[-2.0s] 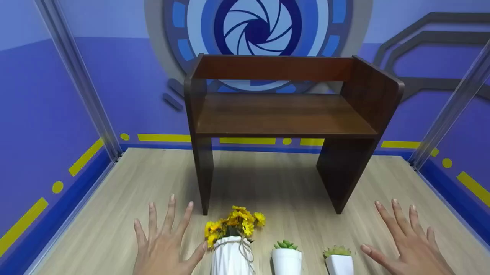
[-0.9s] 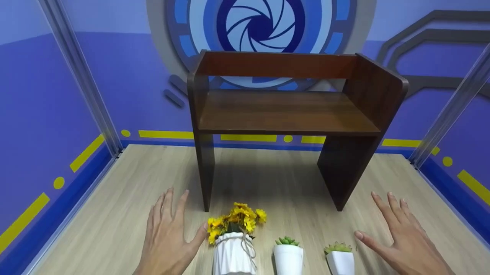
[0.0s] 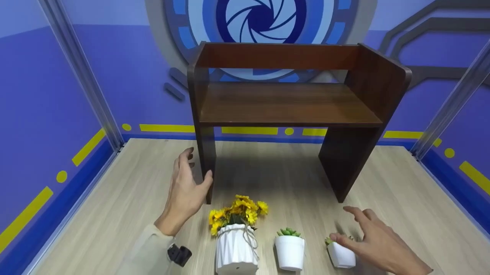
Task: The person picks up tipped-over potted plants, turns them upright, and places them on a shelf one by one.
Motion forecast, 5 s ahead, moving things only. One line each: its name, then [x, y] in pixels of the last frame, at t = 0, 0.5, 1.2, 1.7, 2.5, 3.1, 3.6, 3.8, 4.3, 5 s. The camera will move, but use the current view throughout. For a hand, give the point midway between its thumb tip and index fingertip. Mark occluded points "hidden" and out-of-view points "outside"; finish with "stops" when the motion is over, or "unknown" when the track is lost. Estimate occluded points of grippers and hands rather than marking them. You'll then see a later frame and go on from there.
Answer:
light green succulent in square white pot: [341, 253] [341, 253] [340, 249] [341, 247] [345, 231] [350, 218] [352, 205] [352, 199] [357, 186] [361, 164]
left hand: [204, 162] [207, 152] stops
right hand: [340, 221] [336, 242] [337, 245] [341, 243] [344, 230] [349, 220] [353, 209] [354, 204] [359, 192] [363, 170]

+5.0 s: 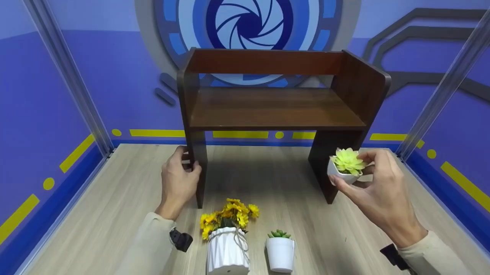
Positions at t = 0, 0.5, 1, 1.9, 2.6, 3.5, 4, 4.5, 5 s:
light green succulent in square white pot: [345, 166] [347, 153] [348, 140] [340, 119] [332, 104] [323, 94] stops
right hand: [348, 172] [349, 158] [351, 145] [344, 122] [335, 107] [326, 95] [326, 95] [324, 96] [327, 104]

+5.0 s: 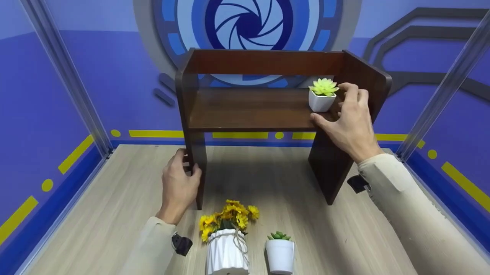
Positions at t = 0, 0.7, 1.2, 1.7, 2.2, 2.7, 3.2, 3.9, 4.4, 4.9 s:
right hand: [327, 105] [329, 129] [325, 153] [314, 181] [299, 205] [289, 221] [282, 233] [278, 243] [277, 244] [277, 239]

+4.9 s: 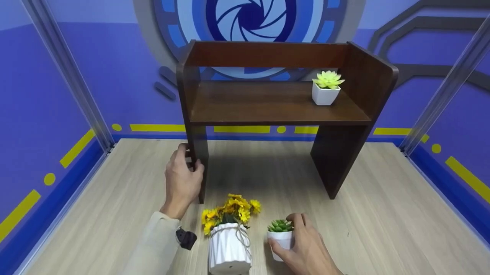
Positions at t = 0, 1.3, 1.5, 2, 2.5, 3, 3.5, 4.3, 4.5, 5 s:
dark green succulent in round white pot: [281, 238] [287, 214] [288, 210] [287, 204] [288, 195] [287, 187] [287, 177] [292, 156] [293, 152] [292, 141]
right hand: [279, 233] [288, 212] [288, 209] [287, 203] [288, 196] [288, 188] [288, 179] [292, 157] [293, 153] [292, 142]

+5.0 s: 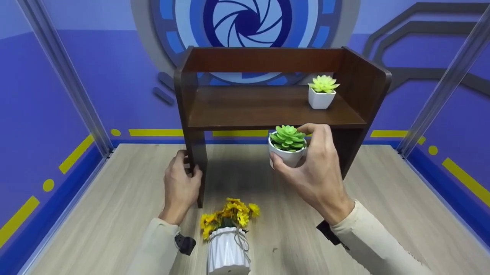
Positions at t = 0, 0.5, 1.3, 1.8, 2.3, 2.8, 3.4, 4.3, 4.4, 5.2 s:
dark green succulent in round white pot: [288, 145] [289, 131] [287, 113] [287, 103] [283, 95] [281, 90] [277, 87] stops
right hand: [289, 146] [290, 132] [288, 112] [288, 102] [285, 94] [283, 88] [280, 85] [278, 86] [278, 87] [292, 100]

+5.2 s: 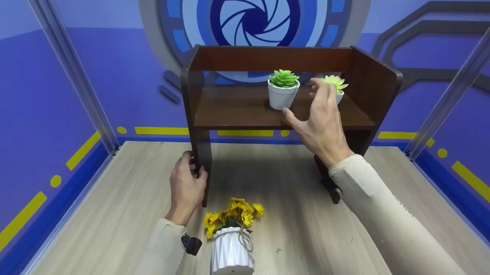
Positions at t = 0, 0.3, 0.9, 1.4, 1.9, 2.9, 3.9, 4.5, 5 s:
left hand: [204, 163] [205, 163] [203, 163] [204, 163] [204, 165] [204, 165] [211, 186] [233, 221] [236, 232]
right hand: [299, 100] [306, 111] [332, 134] [351, 144] [362, 152] [353, 162] stops

